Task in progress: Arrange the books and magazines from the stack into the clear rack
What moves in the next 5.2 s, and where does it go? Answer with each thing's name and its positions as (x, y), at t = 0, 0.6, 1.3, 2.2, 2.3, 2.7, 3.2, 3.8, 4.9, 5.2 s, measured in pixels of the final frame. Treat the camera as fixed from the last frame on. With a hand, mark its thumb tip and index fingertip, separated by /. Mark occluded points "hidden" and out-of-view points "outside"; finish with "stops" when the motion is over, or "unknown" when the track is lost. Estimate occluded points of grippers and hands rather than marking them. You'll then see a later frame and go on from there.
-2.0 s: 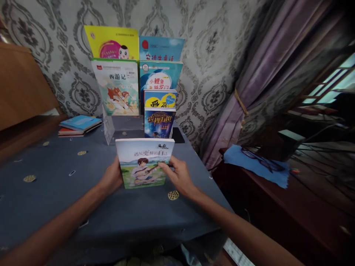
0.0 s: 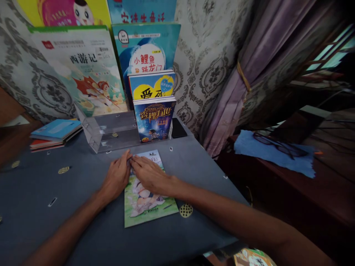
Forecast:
left hand: (128, 165)/(132, 150) (132, 166)/(139, 158) (148, 162)/(158, 157) (148, 162)/(158, 156) (148, 162)/(158, 157) (150, 160)/(155, 156) (151, 155)/(155, 153) (150, 151)/(153, 151) (158, 151)/(155, 153) (162, 153)/(155, 153)
right hand: (136, 173)/(128, 163) (159, 156)/(150, 151) (160, 152)/(152, 148) (160, 159)/(151, 154) (161, 159)/(152, 155) (160, 158)/(155, 153) (160, 156)/(160, 155) (161, 156)/(161, 155) (165, 158)/(161, 149) (167, 157)/(166, 148)

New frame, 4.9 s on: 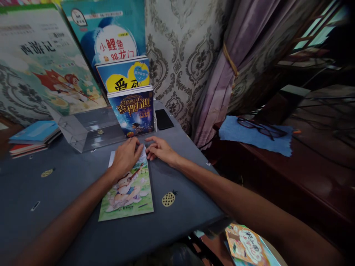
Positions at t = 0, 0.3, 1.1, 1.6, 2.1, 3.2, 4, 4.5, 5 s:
book with boy playing guitar on the cover: (128, 184) (126, 184) (126, 182) (127, 178) (127, 177) (129, 182) (124, 180) (120, 187) (119, 190)
left hand: (141, 145)/(139, 147) (147, 146)/(140, 146) (140, 146)/(141, 146) (142, 213)/(144, 200) (144, 208)/(144, 205) (127, 159)/(135, 151) (133, 176)/(143, 170) (137, 193)/(142, 184) (137, 196)/(146, 189)
right hand: (148, 151)/(144, 142) (151, 150)/(149, 141) (148, 149)/(145, 146) (145, 153)/(141, 155) (144, 155)/(141, 156) (137, 167)/(136, 151) (148, 180)/(139, 171) (153, 210)/(139, 201) (158, 229)/(142, 219)

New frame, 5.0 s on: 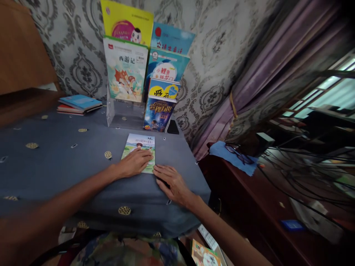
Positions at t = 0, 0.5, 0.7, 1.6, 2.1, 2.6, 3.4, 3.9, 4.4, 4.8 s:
book with boy playing guitar on the cover: (139, 152) (139, 153) (139, 154) (140, 151) (141, 149) (142, 150) (138, 156) (138, 155) (140, 153) (143, 144)
left hand: (148, 161)/(153, 160) (145, 141)/(150, 141) (133, 138)/(138, 136) (116, 168)/(127, 168) (146, 174)/(155, 175) (148, 157)/(153, 157) (141, 141)/(145, 140) (136, 135)/(135, 130) (139, 128)/(138, 129) (140, 124)/(137, 123)
right hand: (157, 181)/(149, 172) (159, 181)/(149, 170) (159, 180)/(150, 170) (158, 179)/(150, 171) (158, 178)/(150, 170) (153, 157)/(149, 150) (157, 141)/(153, 135) (152, 146)/(153, 137) (154, 139)/(157, 132) (153, 137)/(149, 141)

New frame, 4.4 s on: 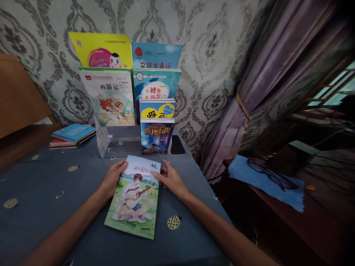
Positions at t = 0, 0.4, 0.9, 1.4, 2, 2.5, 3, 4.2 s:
book with boy playing guitar on the cover: (137, 195) (137, 188) (139, 170) (142, 171) (139, 173) (143, 169) (135, 156) (116, 119)
left hand: (132, 163)/(132, 161) (130, 163)/(130, 157) (132, 171)/(134, 165) (135, 183)/(139, 171) (135, 183)/(138, 173) (135, 181)/(139, 169) (117, 162)/(117, 156) (100, 125)/(101, 121)
right hand: (152, 172)/(156, 158) (148, 179)/(145, 180) (151, 170)/(147, 169) (149, 180)/(148, 179) (150, 180)/(146, 177) (151, 178)/(150, 174) (144, 166)/(146, 169) (131, 126)/(128, 126)

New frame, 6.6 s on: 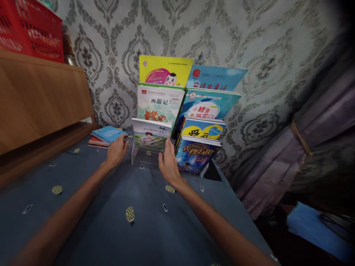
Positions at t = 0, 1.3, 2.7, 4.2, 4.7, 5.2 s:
light blue book: (109, 134) (110, 136) (107, 161) (142, 217) (182, 232) (185, 231)
left hand: (127, 141)/(127, 136) (108, 148)/(110, 146) (103, 153)/(99, 147) (141, 190)/(141, 177) (177, 197)/(177, 183) (172, 193)/(173, 190)
right hand: (161, 152)/(166, 136) (154, 184)/(149, 170) (152, 185)/(146, 176) (153, 200)/(148, 193) (181, 197)/(173, 190) (179, 202)/(171, 189)

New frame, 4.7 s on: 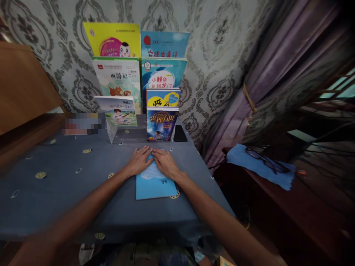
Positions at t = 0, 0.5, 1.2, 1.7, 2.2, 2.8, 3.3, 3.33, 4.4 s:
left hand: (152, 158)/(152, 149) (147, 156)/(149, 154) (143, 154)/(147, 152) (142, 157)/(148, 155) (147, 158)/(152, 154) (157, 159)/(163, 155) (159, 162)/(169, 160) (159, 163)/(170, 162) (147, 164)/(155, 162)
right hand: (154, 157)/(148, 154) (152, 160)/(146, 154) (165, 158)/(161, 153) (165, 157)/(161, 153) (167, 152)/(161, 150) (168, 149)/(162, 148) (168, 151)/(162, 148) (167, 151)/(162, 148) (167, 154)/(162, 150)

